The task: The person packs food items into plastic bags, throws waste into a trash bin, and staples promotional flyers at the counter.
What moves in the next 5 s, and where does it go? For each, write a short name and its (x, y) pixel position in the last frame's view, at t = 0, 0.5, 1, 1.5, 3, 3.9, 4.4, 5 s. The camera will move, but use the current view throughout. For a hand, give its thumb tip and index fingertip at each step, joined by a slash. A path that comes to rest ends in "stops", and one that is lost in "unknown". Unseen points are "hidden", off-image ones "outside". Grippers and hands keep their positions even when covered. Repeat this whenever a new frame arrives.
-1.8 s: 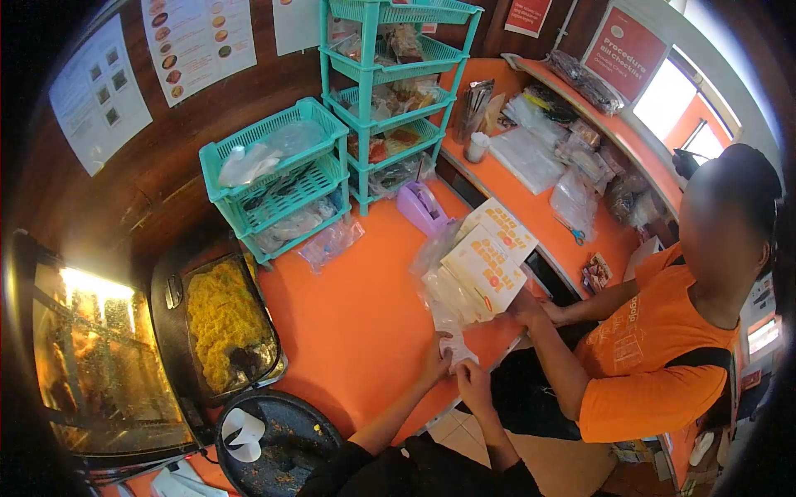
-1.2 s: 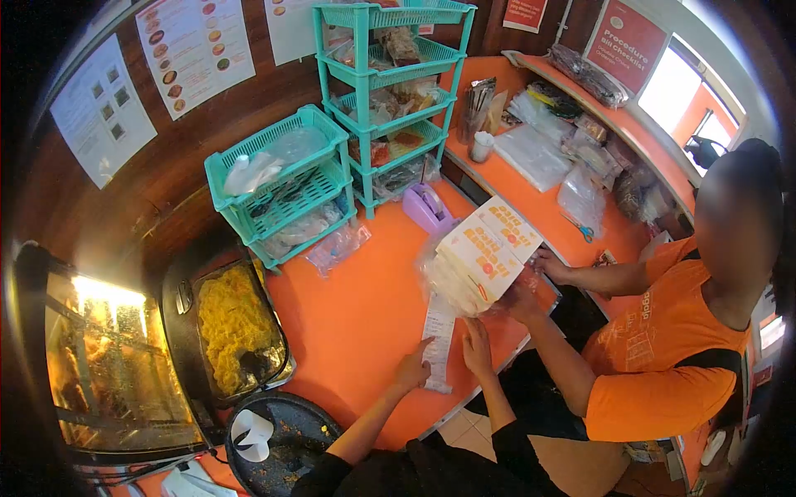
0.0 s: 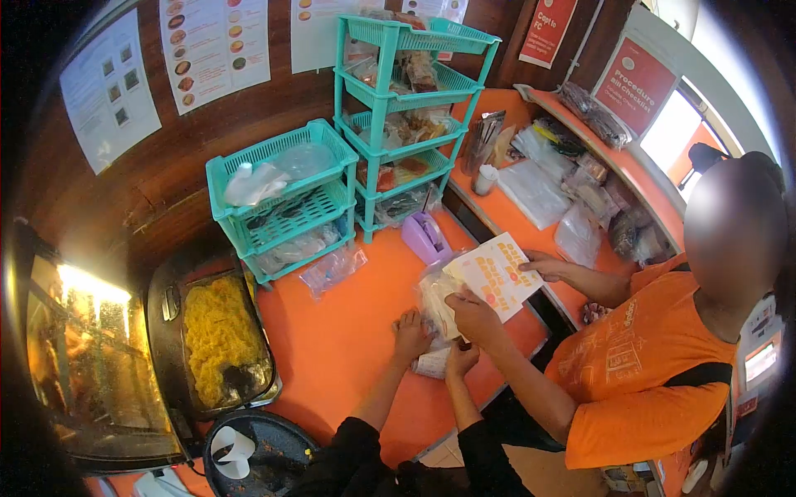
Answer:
white printed receipt: (433, 362) (431, 374) (430, 375) (443, 382) stops
small metal stapler: hidden hidden (415, 355) (439, 375) stops
food boxes in a clear bag: (483, 283) (483, 283) (483, 283) (483, 283) (483, 283) (483, 283) (483, 283) (514, 279)
left hand: (434, 332)/(419, 308) (437, 341)/(424, 323) (420, 366)/(411, 353) (432, 374)/(434, 355) (447, 349)/(446, 342) (449, 348)/(439, 347) (447, 337)/(440, 340) (450, 335)/(444, 328)
right hand: (457, 336)/(463, 332) (433, 373)/(443, 352) (432, 377)/(446, 352) (456, 374)/(476, 355) (458, 347)/(457, 349) (448, 335)/(450, 329) (475, 330)/(479, 326) (459, 279)/(461, 279)

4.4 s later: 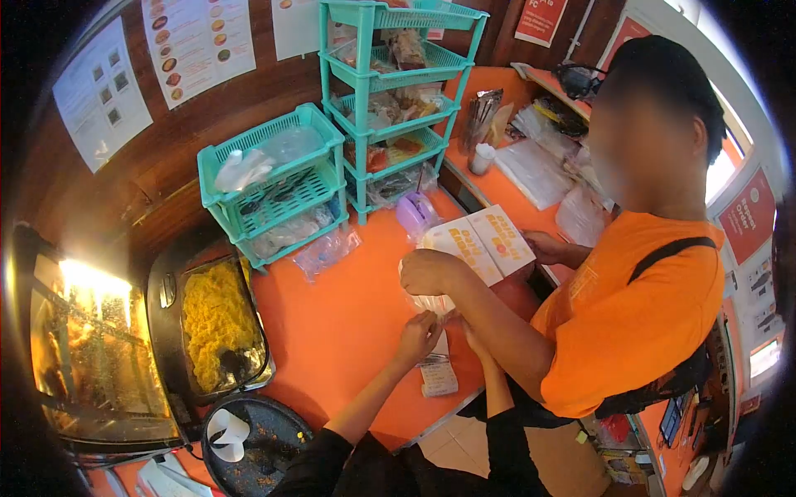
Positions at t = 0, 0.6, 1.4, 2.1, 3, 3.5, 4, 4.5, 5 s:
food boxes in a clear bag: (470, 255) (486, 256) (504, 260) (471, 261) (451, 257) (442, 275) stops
clear plastic wrapper with purple print: (326, 251) (326, 251) (326, 251) (326, 251) (326, 251) (328, 250) (347, 302) (336, 345) (319, 350)
left hand: (439, 319)/(432, 322) (444, 317)/(438, 310) (423, 289)/(427, 283) (409, 254)/(422, 256) (427, 258)/(423, 247) (299, 261)/(287, 268) (303, 303)/(298, 311) (298, 324)/(279, 307) (280, 271)/(264, 254)
right hand: (470, 312)/(474, 308) (448, 258)/(451, 259) (465, 252)/(475, 256) (490, 295)/(488, 288) (494, 296)/(488, 284) (478, 328)/(482, 328) (387, 276)/(390, 278) (334, 269)/(346, 245) (312, 233)/(314, 229)

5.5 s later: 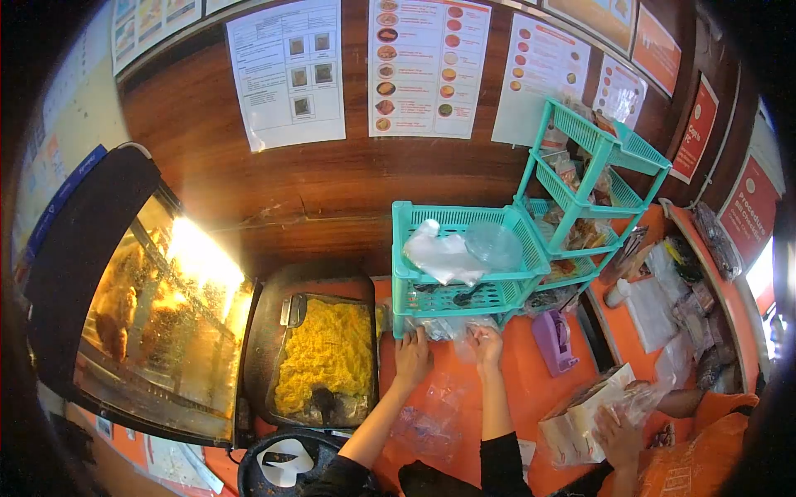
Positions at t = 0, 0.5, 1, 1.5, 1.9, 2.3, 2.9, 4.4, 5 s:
clear bag of silver sachets: (450, 329) (467, 337) (471, 335) (470, 335) (469, 357) (519, 358) stops
empty clear plastic bag: hidden hidden hidden hidden hidden hidden (473, 337) (421, 451) (421, 451)
left hand: (426, 349)/(422, 331) (462, 324)/(460, 310) (469, 315)/(458, 303) (467, 314)/(460, 300) (465, 305)/(456, 292) (467, 314)/(461, 299) (437, 337)/(430, 317) (442, 338)/(429, 317) (442, 310)/(436, 299)
right hand: (482, 323)/(480, 328) (484, 316)/(478, 309) (480, 335)/(472, 335) (476, 329)/(471, 332) (487, 377)/(478, 389) (556, 361)/(551, 362) (475, 346)/(474, 346) (433, 313)/(438, 304) (469, 329)/(479, 320)

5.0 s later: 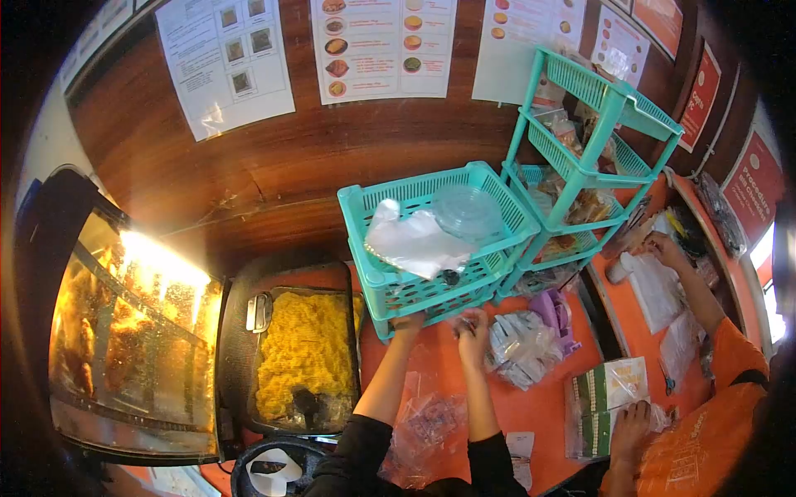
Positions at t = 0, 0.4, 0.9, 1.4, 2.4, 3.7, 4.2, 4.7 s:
plastic-wrapped stack of small white cups: (465, 327) (465, 346) (477, 427) (423, 480) outside outside hidden outside
left hand: (427, 295)/(419, 283) (468, 353)/(461, 320) (477, 438)/(479, 402) (419, 485)/(418, 449) outside/(372, 479) unknown
right hand: (458, 318)/(468, 308) (502, 348)/(510, 344) (478, 423)/(491, 402) (449, 479)/(458, 439) outside outside outside outside

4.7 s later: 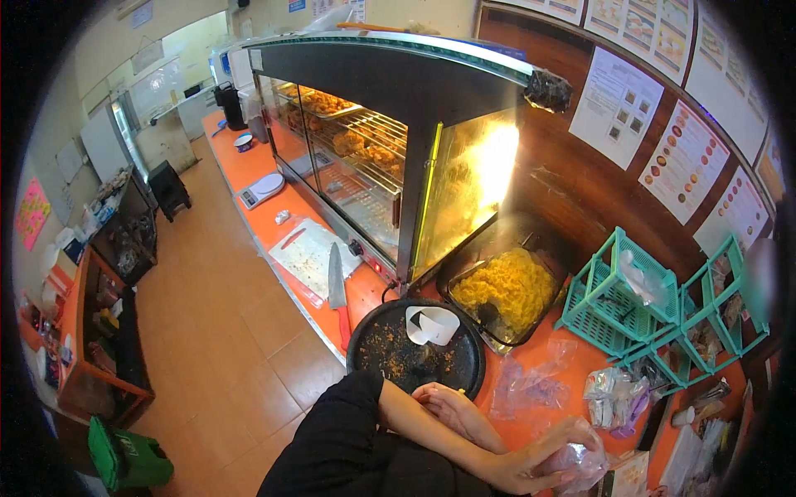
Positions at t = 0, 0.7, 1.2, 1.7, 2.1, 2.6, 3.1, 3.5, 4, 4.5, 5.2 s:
plastic-wrapped stack of small white cups: (575, 461) (52, 363) (65, 257) (89, 188) (82, 193) (140, 164) (322, 237) (465, 348) (520, 368) (521, 368) (568, 328)
crumpled white paper scrap: (282, 217) (282, 217) (282, 217) (282, 217) (286, 222) (361, 346) (442, 329) (560, 413) (528, 410) (550, 410) (550, 410)
curled white paper strip: (430, 326) (430, 326) (430, 326) (430, 326) (430, 326) (430, 326) (449, 332) (540, 425) (521, 430) (511, 426) (511, 426)
left hand: (566, 473)/(592, 440) (65, 393)/(60, 301) (51, 291)/(66, 238) (77, 206)/(86, 181) (78, 204)/(80, 190) (135, 179)/(151, 158) (298, 241)/(323, 222) (447, 336)/(447, 317) (515, 363)/(515, 343) (525, 366)/(530, 352) (593, 312)/(582, 299)
right hand: (433, 389)/(419, 395) (342, 450)/(311, 413) (197, 335)/(185, 309) (236, 258)/(234, 249) (285, 221)/(284, 211) (345, 328)/(348, 323) (440, 327)/(446, 322) (577, 406)/(568, 409) (546, 395)/(561, 391) (520, 367)/(525, 359) (583, 330)/(586, 324)

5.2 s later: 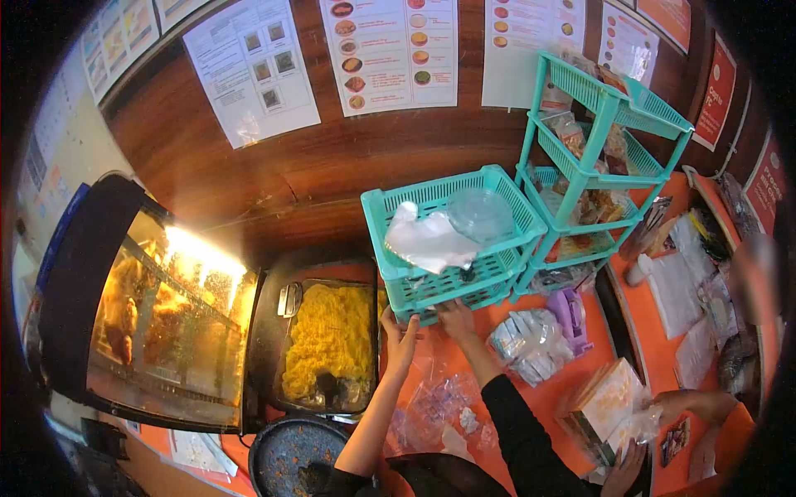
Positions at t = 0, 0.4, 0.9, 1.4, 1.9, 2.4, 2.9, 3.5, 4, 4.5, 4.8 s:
clear bag of silver sachets: (530, 344) (530, 344) (526, 346) (525, 329) (481, 315) (468, 315) (467, 305) (464, 299) (468, 293) stops
plastic-wrapped stack of small white cups: (404, 348) (416, 305) (422, 287) (422, 287) hidden hidden hidden hidden hidden hidden hidden
left hand: (415, 314)/(396, 303) (404, 299)/(399, 294) (442, 381)/(437, 364) (431, 411)/(432, 399) (459, 318)/(432, 299) (450, 324)/(433, 294) (438, 293)/(431, 287) (433, 272)/(429, 269) (432, 282)/(433, 273) (453, 295)/(440, 279) (429, 339)/(431, 326)
right hand: (438, 310)/(437, 301) (412, 306)/(411, 293) (534, 365)/(533, 348) (551, 331)/(559, 318) (493, 327)/(506, 315) (477, 334)/(486, 313) (475, 316)/(489, 288) (478, 293)/(493, 272) (474, 295)/(500, 277) (476, 301)/(496, 284) (454, 363)/(458, 359)

